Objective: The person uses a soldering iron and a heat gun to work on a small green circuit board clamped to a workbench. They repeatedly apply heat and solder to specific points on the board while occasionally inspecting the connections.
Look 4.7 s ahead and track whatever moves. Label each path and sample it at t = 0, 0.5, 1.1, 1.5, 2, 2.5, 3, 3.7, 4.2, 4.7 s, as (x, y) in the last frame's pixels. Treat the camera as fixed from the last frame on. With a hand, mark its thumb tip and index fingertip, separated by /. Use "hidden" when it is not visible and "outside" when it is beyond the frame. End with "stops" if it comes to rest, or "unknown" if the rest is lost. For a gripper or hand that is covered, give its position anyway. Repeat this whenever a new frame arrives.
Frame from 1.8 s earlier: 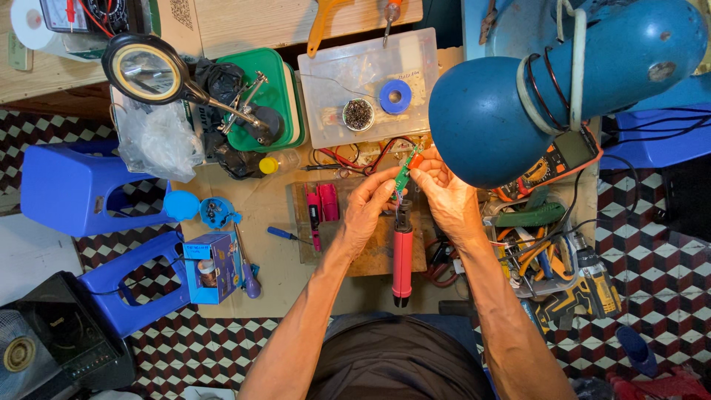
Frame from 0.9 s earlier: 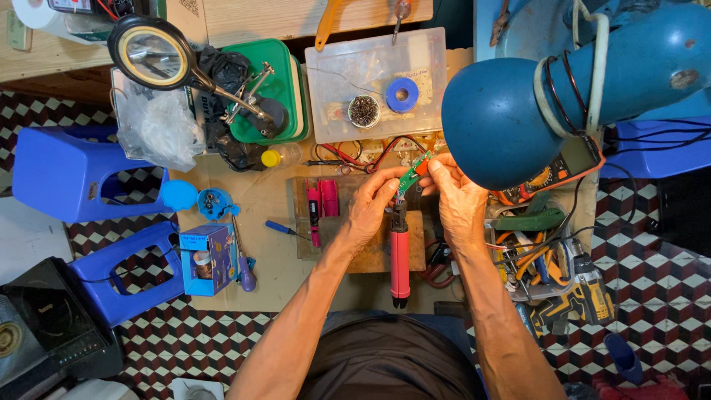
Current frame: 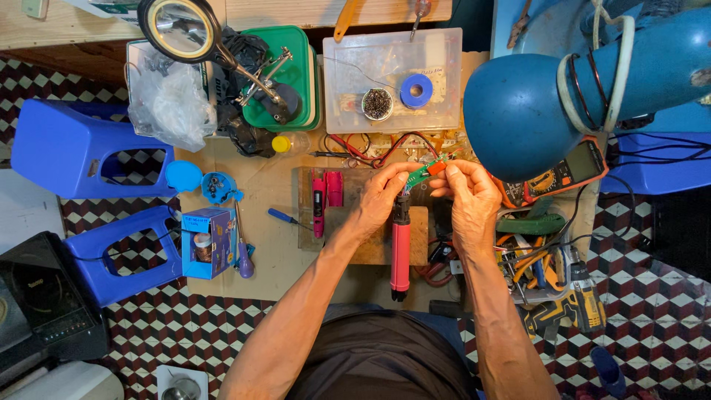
small green circuit board: (422, 173) (429, 172) (435, 175) (436, 181) (430, 182) (430, 184) (431, 183) (430, 176) stops
pink hair styling iron: (400, 251) (400, 251) (400, 251) (400, 251) (400, 251) (400, 251) (401, 245) (383, 228) stops
left hand: (407, 176)/(417, 169) (411, 175)/(423, 168) (413, 182)/(422, 172) (419, 193)/(422, 172) (418, 196)/(419, 169) (415, 227)/(384, 188) (409, 251)/(383, 201) (384, 234)/(380, 195) stops
right hand: (453, 167)/(446, 164) (457, 170)/(451, 165) (457, 178)/(453, 174) (458, 183)/(458, 178) (456, 185)/(457, 180) (455, 186)/(457, 181) (459, 187)/(461, 182) (464, 176)/(460, 178) (469, 170)/(459, 178) (471, 173)/(462, 180)

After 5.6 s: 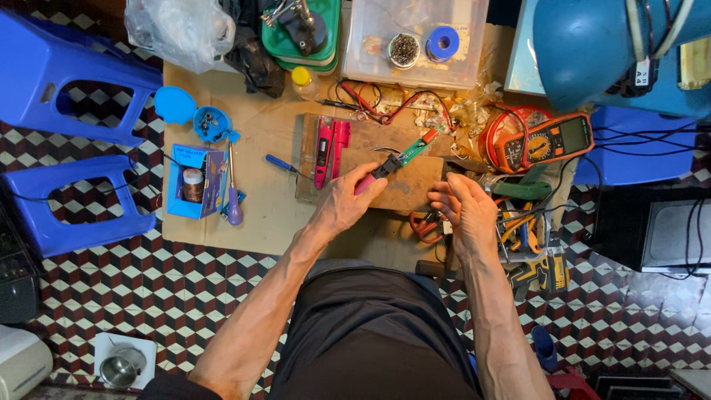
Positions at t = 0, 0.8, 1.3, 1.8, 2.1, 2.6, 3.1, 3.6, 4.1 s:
small green circuit board: (414, 150) (399, 129) (416, 150) (437, 183) (435, 181) (418, 172) (415, 176) (438, 188) (429, 180)
pink hair styling iron: (366, 182) (352, 175) (368, 180) (348, 193) (347, 195) (336, 179) (341, 161) (357, 169) (346, 164)
orange soldering gun: hidden outside outside outside outside outside outside outside (509, 161)
left hand: (380, 184)/(374, 165) (375, 146)/(377, 141) (382, 182)/(380, 160) (391, 196)/(399, 171) (391, 194)/(395, 161) (379, 178)/(395, 154) (377, 180)/(387, 155) (402, 185)/(404, 166) (400, 182)/(395, 167)
right hand: (455, 180)/(448, 177) (405, 205)/(405, 175) (404, 217)/(403, 185) (544, 246)/(560, 232) outside outside outside outside (487, 177)/(504, 144)

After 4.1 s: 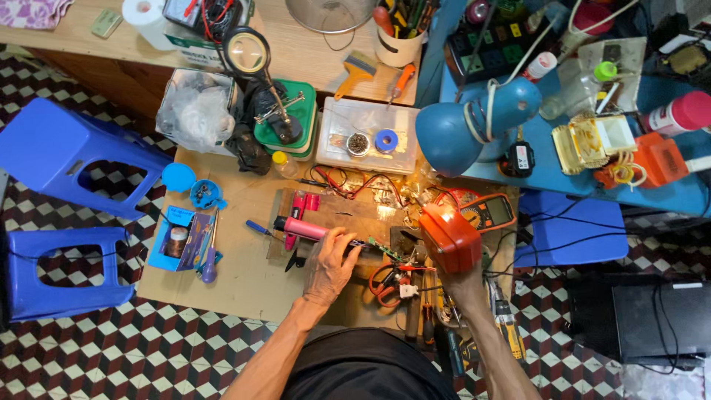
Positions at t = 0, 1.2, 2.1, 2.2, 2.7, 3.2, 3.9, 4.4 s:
small green circuit board: (380, 248) (382, 252) (382, 253) (382, 252) (381, 255) (386, 261) (389, 263) (386, 254)
orange soldering gun: (450, 237) (406, 189) (407, 192) (407, 191) (413, 199) (460, 301) (446, 326) (436, 302)
left hand: (356, 249)/(352, 236) (357, 258)/(358, 248) (358, 258)/(358, 249) (358, 258)/(358, 249) (359, 262)/(359, 251) (360, 270)/(361, 259) (368, 261)/(365, 249) (374, 253)/(370, 245)
right hand: (428, 247)/(437, 220) (387, 200)/(390, 187) (389, 198)/(390, 190) (389, 196)/(391, 189) (402, 206)/(404, 200) (427, 312)/(435, 305) (411, 325)/(419, 314) (402, 306)/(403, 309)

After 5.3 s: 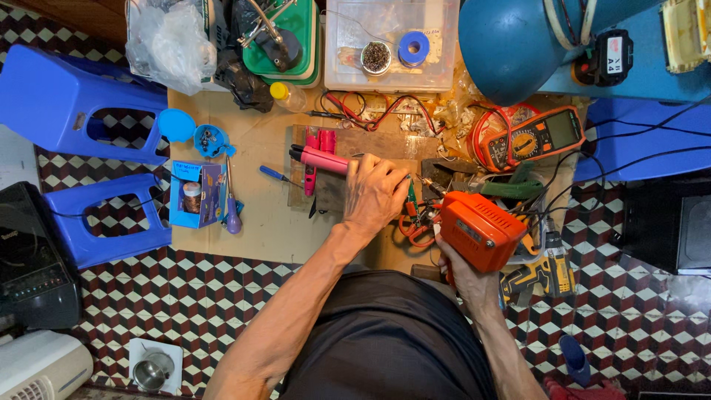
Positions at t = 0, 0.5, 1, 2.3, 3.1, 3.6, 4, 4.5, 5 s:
right hand: (442, 240)/(443, 237) (438, 241)/(440, 239) (433, 244)/(444, 216) (433, 240)/(442, 214) (439, 245)/(447, 221) (450, 251)/(436, 237) (451, 251)/(439, 237) (439, 242)/(447, 224) (439, 236)/(443, 230)

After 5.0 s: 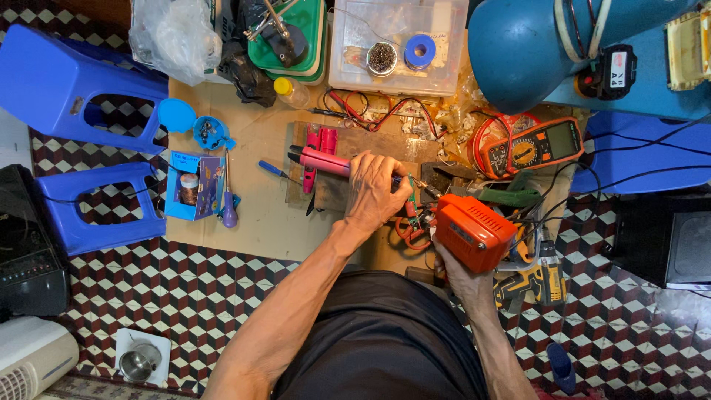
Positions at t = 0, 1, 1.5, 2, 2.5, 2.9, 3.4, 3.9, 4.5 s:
small green circuit board: (411, 198) (414, 189) (420, 176) (417, 167) (422, 171) stops
pink hair styling iron: (331, 162) (333, 165) (330, 172) stops
orange soldering gun: (473, 232) (477, 250) (470, 244) (473, 247) (475, 247) (470, 245) (461, 242) stops
left hand: (405, 178)/(397, 172) (397, 185)/(393, 175) (396, 172)/(390, 172) (397, 169)/(392, 157) (401, 177)/(399, 168) (399, 172)/(398, 159) (403, 173)/(403, 167) stops
right hand: (436, 240)/(440, 234) (437, 256)/(441, 251) (455, 247)/(455, 215) (433, 252)/(452, 225) (435, 251)/(455, 224) (431, 248)/(450, 221) (427, 248)/(444, 221) (426, 246)/(437, 220) (427, 244)/(440, 217)

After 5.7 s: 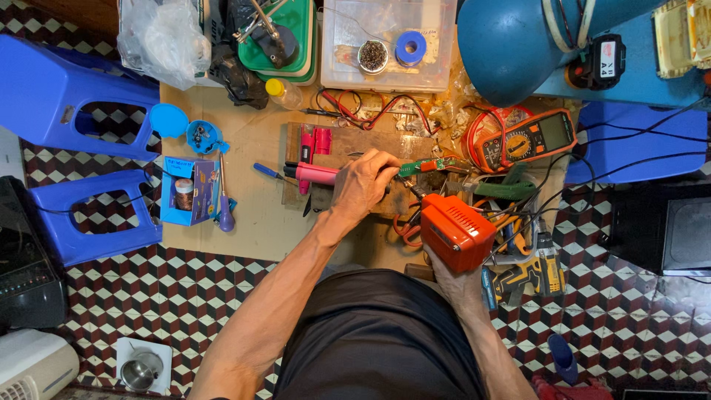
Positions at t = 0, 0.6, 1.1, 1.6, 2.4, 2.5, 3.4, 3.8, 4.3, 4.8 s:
small green circuit board: (416, 168) (414, 166) (412, 166) (411, 166) (411, 163) (411, 168) (417, 183) (395, 201) (409, 195) (415, 192)
orange soldering gun: (457, 232) (458, 231) (453, 232) (449, 233) (468, 227) (468, 228) (493, 224) (487, 220) (470, 214) (463, 208)
left hand: (396, 170)/(395, 165) (391, 171)/(395, 164) (388, 171)/(394, 162) (386, 174)/(390, 160) (389, 181)/(387, 165) (390, 180)/(386, 168) (392, 183)/(397, 170) (393, 182)/(402, 168) (393, 184)/(388, 177) (408, 181)/(406, 173)
right hand: (423, 242)/(436, 214) (425, 240)/(442, 212) (423, 241)/(430, 218) (431, 248)/(427, 232) (428, 238)/(432, 232) (428, 238)/(433, 230) (472, 241)/(461, 222) (452, 240)/(457, 222) (431, 224)/(437, 212) (425, 212)/(432, 202)

